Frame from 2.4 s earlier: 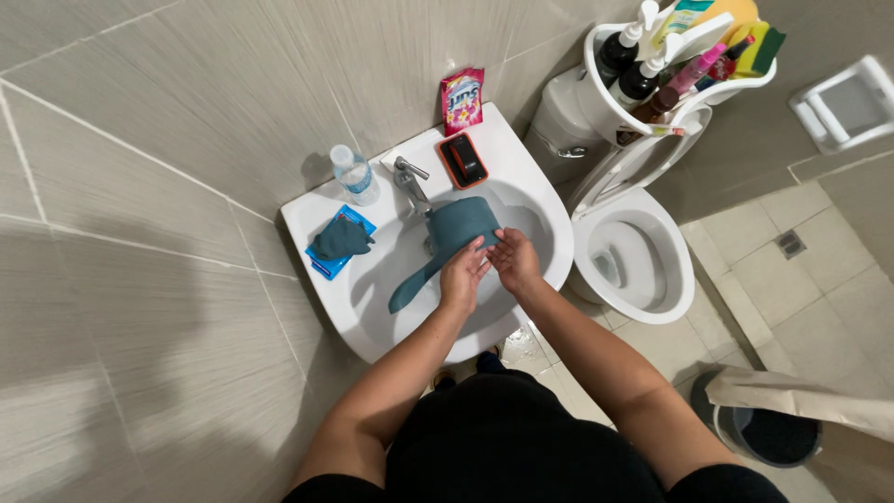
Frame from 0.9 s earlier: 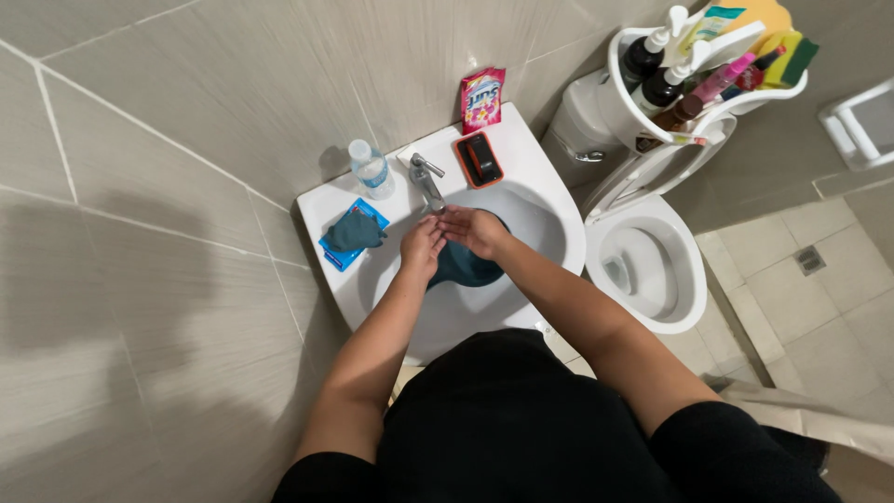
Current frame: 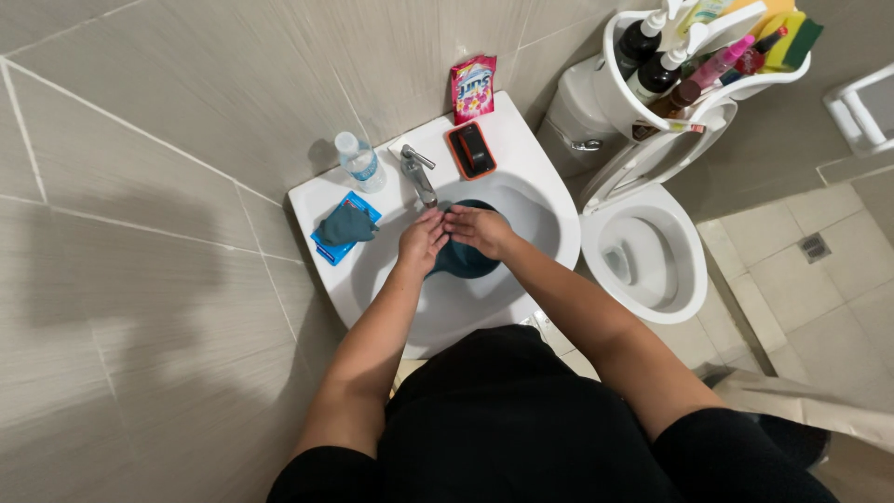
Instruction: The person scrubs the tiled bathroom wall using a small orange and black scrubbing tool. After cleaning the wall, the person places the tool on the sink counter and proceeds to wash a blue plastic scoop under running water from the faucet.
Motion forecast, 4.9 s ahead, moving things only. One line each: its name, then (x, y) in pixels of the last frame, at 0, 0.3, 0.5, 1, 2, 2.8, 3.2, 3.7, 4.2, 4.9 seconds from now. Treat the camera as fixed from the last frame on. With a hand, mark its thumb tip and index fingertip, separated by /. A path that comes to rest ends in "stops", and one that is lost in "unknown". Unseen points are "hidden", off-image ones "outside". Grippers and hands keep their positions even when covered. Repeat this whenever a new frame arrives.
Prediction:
blue plastic scoop: (467, 246) (467, 246) (467, 246) (476, 231) (444, 235) (464, 245) stops
dark teal cloth: (345, 224) (345, 224) (345, 224) (345, 224) (345, 224) (345, 224) (345, 224) (380, 219) (457, 224) (460, 227)
left hand: (438, 214)/(434, 209) (434, 230)/(423, 223) (441, 232)/(433, 229) (445, 218)/(451, 220) (426, 226)/(425, 232) (428, 238)/(416, 232) (412, 232)/(389, 223) (405, 225)/(394, 213) (474, 243)/(475, 233) (458, 234)/(451, 219)
right hand: (459, 215)/(451, 208) (466, 221)/(460, 212) (468, 223)/(461, 215) (470, 220)/(462, 210) (463, 216)/(458, 202) (466, 231)/(459, 216) (464, 232)/(458, 216) (469, 238)/(462, 223) (477, 230)/(471, 217) (464, 216)/(461, 215)

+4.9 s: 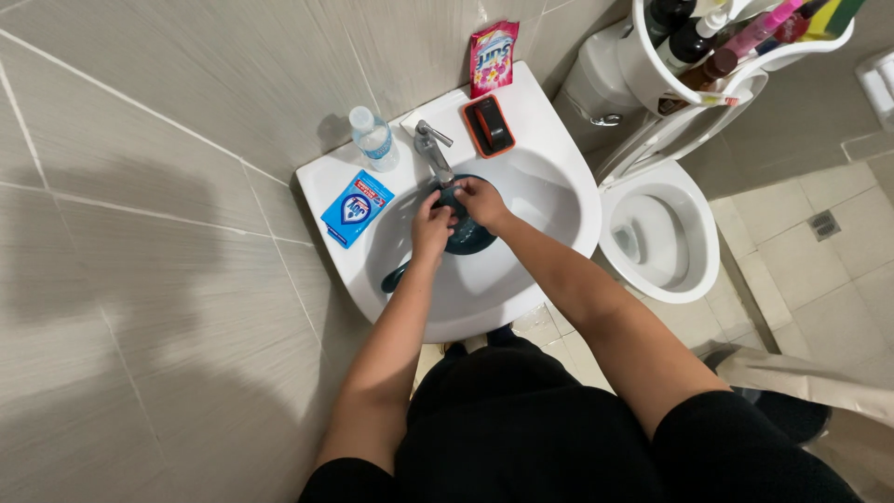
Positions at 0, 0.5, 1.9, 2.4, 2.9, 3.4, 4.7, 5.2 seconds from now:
left hand: (448, 208)/(440, 193) (432, 198)/(431, 196) (437, 188)/(431, 178) (454, 184)/(447, 183) (439, 184)/(441, 190) (442, 187)/(415, 171) (428, 187)/(424, 188) (442, 189)/(443, 199)
right hand: (453, 189)/(450, 188) (439, 204)/(445, 199) (441, 197)/(449, 176) (454, 180)/(452, 183) (439, 201)/(437, 186) (451, 186)/(449, 181) (426, 201)/(432, 176) (439, 191)/(440, 182)

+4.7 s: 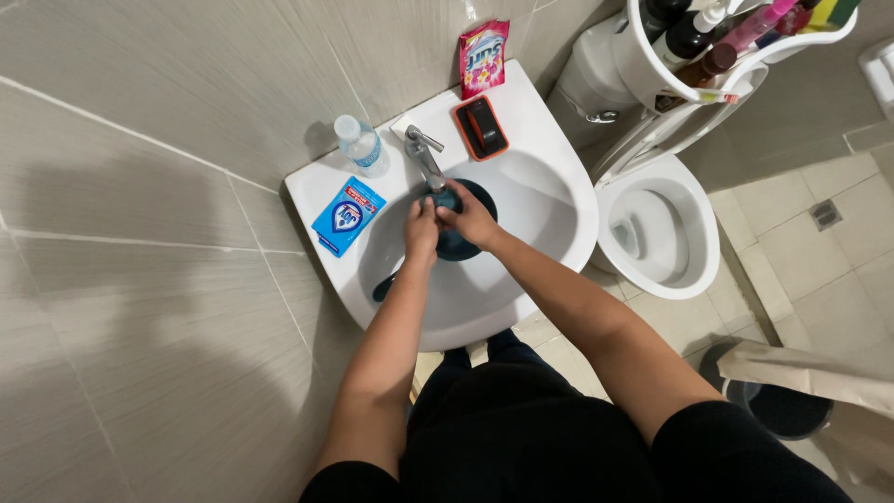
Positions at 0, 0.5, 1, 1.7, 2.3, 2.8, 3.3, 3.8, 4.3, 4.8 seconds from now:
left hand: (433, 194)/(429, 194) (447, 195)/(448, 205) (447, 192)/(449, 202) (438, 188)/(438, 192) (446, 184)/(446, 189) (436, 191)/(433, 189) (434, 192)/(423, 187) (451, 189)/(447, 190) (452, 191)/(446, 190) (442, 186)/(438, 181)
right hand: (432, 209)/(437, 184) (444, 198)/(445, 189) (454, 187)/(456, 179) (470, 176)/(470, 183) (448, 186)/(450, 183) (463, 188)/(464, 175) (463, 183)/(463, 176) (469, 182)/(468, 173) (455, 183)/(457, 174) (448, 197)/(455, 177)

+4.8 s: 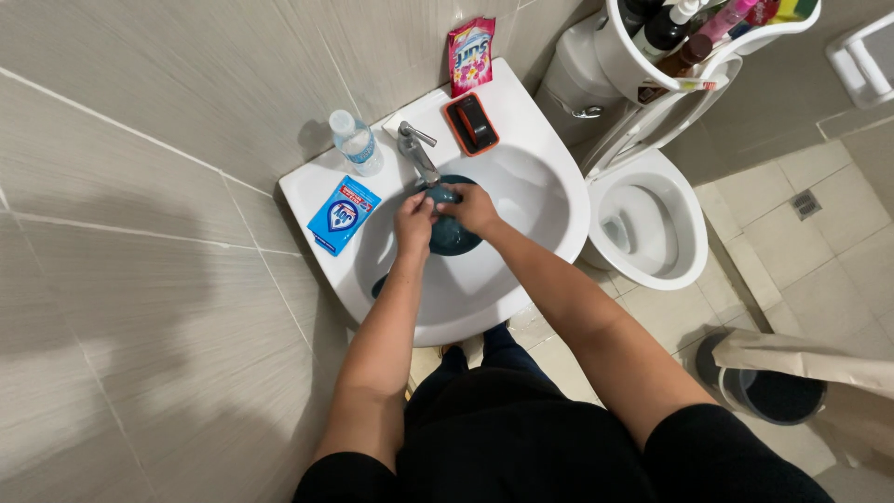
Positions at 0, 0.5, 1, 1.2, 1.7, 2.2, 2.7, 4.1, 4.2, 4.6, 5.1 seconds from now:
right hand: (437, 206)/(442, 187) (440, 194)/(440, 184) (440, 196)/(441, 173) (439, 194)/(436, 175) (440, 196)/(441, 190) (459, 171)/(453, 173) (446, 192)/(444, 178) (448, 204)/(453, 188) (447, 202)/(453, 186) (453, 190)/(452, 181) (446, 191)/(447, 171)

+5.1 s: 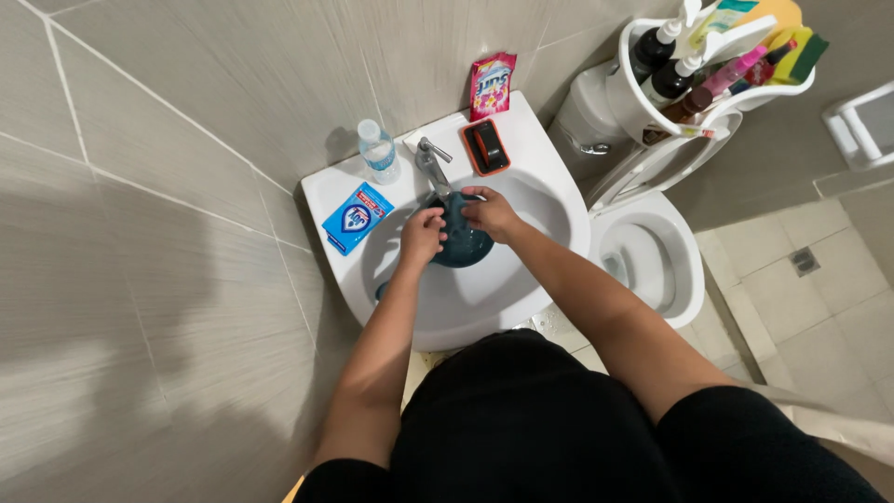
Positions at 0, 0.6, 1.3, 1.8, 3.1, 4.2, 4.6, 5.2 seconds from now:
dark teal cloth: (454, 214) (447, 215) (447, 214) (451, 202) (519, 225) (533, 233) (537, 218) (540, 218)
left hand: (439, 219)/(443, 212) (442, 218)/(439, 216) (440, 213)/(439, 210) (446, 203)/(448, 206) (527, 240)/(509, 237) (531, 235)/(511, 218) (550, 231)/(531, 216) (541, 216)/(526, 213)
right hand: (462, 211)/(464, 192) (452, 217)/(446, 191) (449, 181)/(445, 158) (462, 201)/(447, 184) (533, 224)/(536, 204) (536, 232)/(545, 220) (540, 227)/(545, 216) (558, 220)/(555, 206)

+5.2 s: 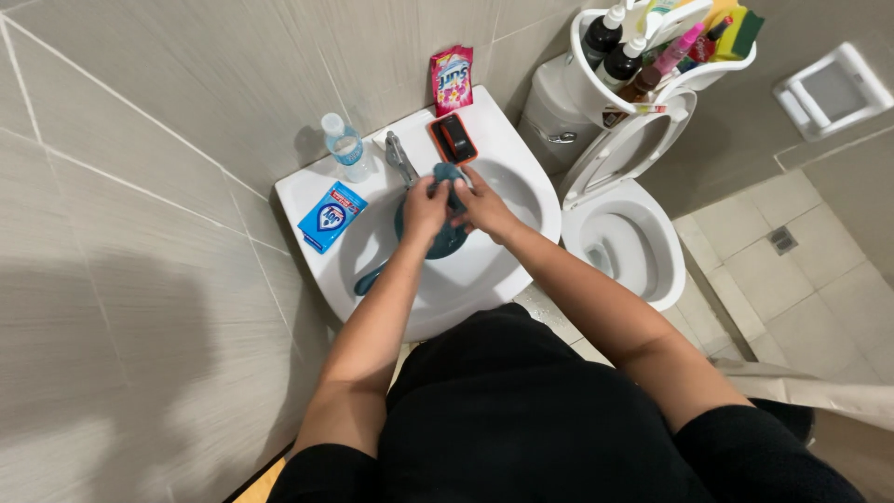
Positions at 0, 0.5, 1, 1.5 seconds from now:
dark teal cloth: (447, 180) (452, 189) (459, 197) (472, 209)
left hand: (447, 178)/(438, 177) (452, 184)/(448, 187) (463, 194)/(455, 187) (468, 192)/(465, 195)
right hand: (457, 179)/(463, 168) (464, 177)/(463, 188) (471, 185)/(466, 185) (482, 184)/(466, 205)

